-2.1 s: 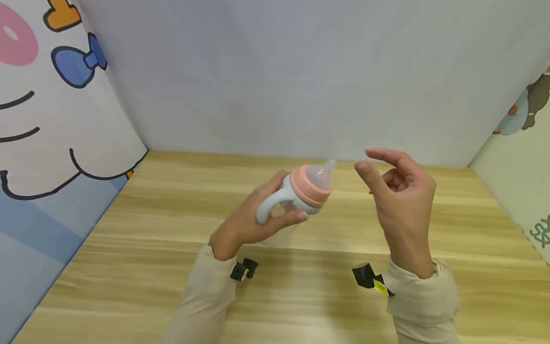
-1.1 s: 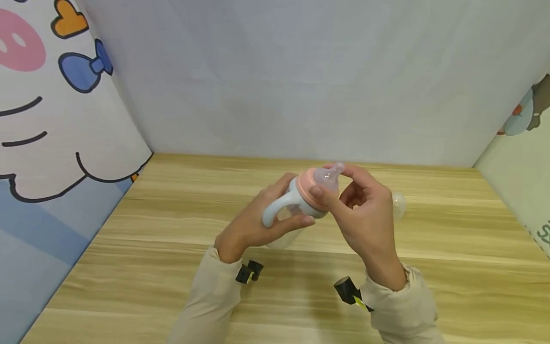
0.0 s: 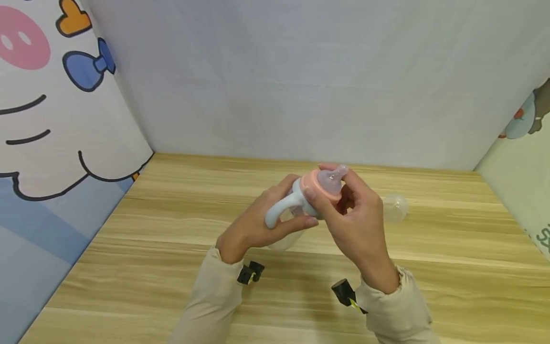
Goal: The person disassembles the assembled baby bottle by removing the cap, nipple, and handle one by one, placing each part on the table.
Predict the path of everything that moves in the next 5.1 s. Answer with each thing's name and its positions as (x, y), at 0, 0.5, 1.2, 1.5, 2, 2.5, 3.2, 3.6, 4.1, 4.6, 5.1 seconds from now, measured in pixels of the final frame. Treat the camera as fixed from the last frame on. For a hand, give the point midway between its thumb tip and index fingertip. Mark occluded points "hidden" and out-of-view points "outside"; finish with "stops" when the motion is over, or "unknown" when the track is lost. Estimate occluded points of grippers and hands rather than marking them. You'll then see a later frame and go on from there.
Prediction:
clear baby bottle body: (292, 221) (292, 221) (295, 225) (297, 223) (302, 224) (302, 228) (305, 232) (305, 240) (300, 248) (295, 244) (293, 239)
pink nipple ring with straw: (325, 185) (325, 187) (328, 190) (329, 187) (341, 193) (343, 196) (345, 195) (345, 198) (341, 201) (333, 194) (329, 189)
pale blue bottle handle ring: (300, 199) (299, 199) (302, 201) (305, 200) (315, 208) (315, 210) (316, 207) (317, 208) (316, 218) (314, 216) (310, 210)
left hand: (310, 205) (310, 204) (313, 207) (313, 206) (322, 212) (322, 214) (325, 215) (328, 215) (318, 224) (309, 220) (309, 211)
right hand: (308, 180) (308, 182) (310, 187) (310, 182) (313, 184) (316, 186) (321, 188) (321, 191) (317, 194) (333, 192) (342, 184)

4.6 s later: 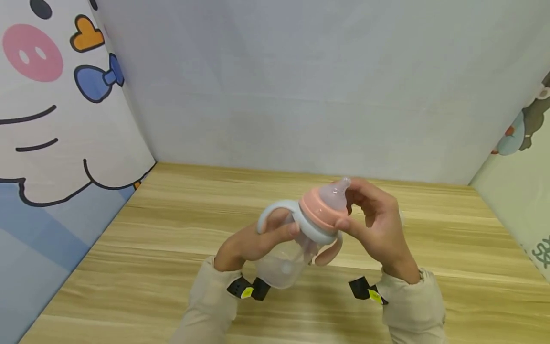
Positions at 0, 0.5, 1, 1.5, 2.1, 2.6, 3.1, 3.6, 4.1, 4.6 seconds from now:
clear baby bottle body: (290, 253) (288, 248) (292, 227) (293, 230) (294, 231) (297, 231) stops
pink nipple ring with straw: (327, 204) (324, 199) (332, 202) (334, 202) (335, 202) (340, 199) (348, 197) (361, 192) (369, 191) (377, 191)
pale blue bottle handle ring: (308, 226) (306, 219) (310, 215) (310, 216) (309, 214) (311, 215) (312, 215) stops
left hand: (304, 229) (304, 221) (312, 215) (310, 220) (312, 220) stops
right hand: (327, 202) (336, 195) (322, 184) (309, 194) (311, 194) (315, 191) (323, 188) (334, 184) (342, 182) (349, 180)

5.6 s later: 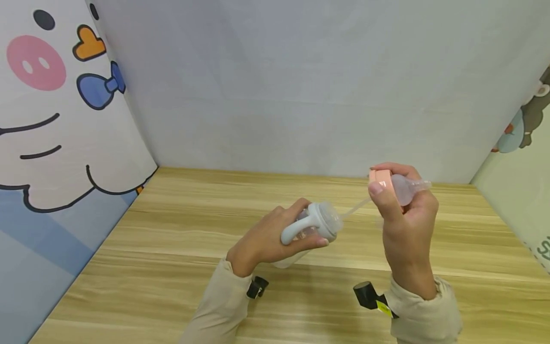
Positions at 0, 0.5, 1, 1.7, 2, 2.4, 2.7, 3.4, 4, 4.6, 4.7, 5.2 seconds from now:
clear baby bottle body: (300, 234) (301, 234) (300, 236) (299, 234) (296, 233) (288, 229) (278, 224) stops
pink nipple ring with straw: (394, 188) (409, 188) (426, 188) (446, 184) (442, 183) (432, 181) (406, 181) (371, 186) (356, 187) (354, 185) (352, 184) (349, 188)
pale blue bottle handle ring: (315, 220) (316, 221) (316, 223) (315, 220) (311, 219) (304, 213) (293, 206) (290, 203) stops
left hand: (314, 225) (316, 226) (316, 226) (314, 226) (311, 225) (304, 219) (297, 211) stops
right hand: (364, 177) (379, 176) (392, 176) (413, 172) (411, 171) (401, 170) (381, 172) (348, 180) (335, 181) (337, 182) (336, 180) (334, 185)

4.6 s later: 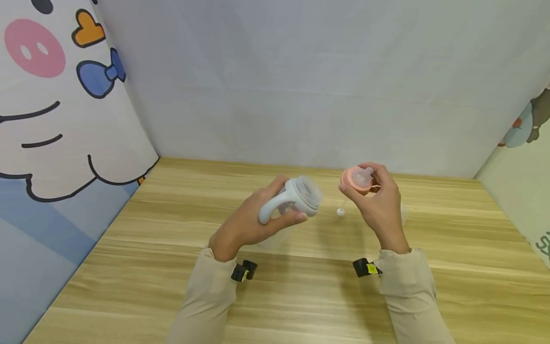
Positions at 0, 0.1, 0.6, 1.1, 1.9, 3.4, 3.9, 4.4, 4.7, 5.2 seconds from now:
pink nipple ring with straw: (358, 180) (356, 178) (351, 184) (357, 188) (364, 197) (363, 212) (363, 214) (365, 217) (367, 221) (367, 221)
right hand: (341, 176) (340, 174) (338, 179) (342, 182) (348, 190) (347, 206) (348, 207) (350, 205) (352, 200) (352, 189)

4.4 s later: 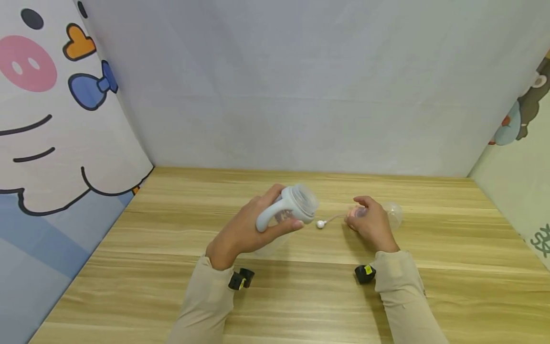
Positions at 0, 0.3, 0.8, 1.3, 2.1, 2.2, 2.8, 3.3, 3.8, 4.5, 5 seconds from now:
right hand: (344, 206) (346, 200) (346, 189) (346, 180) (340, 172) (338, 172) (326, 175) (304, 186) (292, 196) stops

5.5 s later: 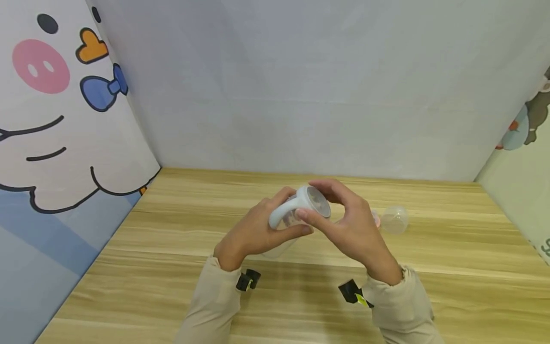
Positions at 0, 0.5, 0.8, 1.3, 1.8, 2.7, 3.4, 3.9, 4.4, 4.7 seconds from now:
pale blue bottle handle ring: (307, 200) (321, 191) (323, 190) (326, 188) (334, 184) (342, 180) (340, 185) (337, 191) (335, 199) (335, 202)
right hand: (299, 197) (312, 189) (313, 188) (317, 186) (324, 182) (332, 177) (329, 182) (326, 187) (325, 196) (325, 200)

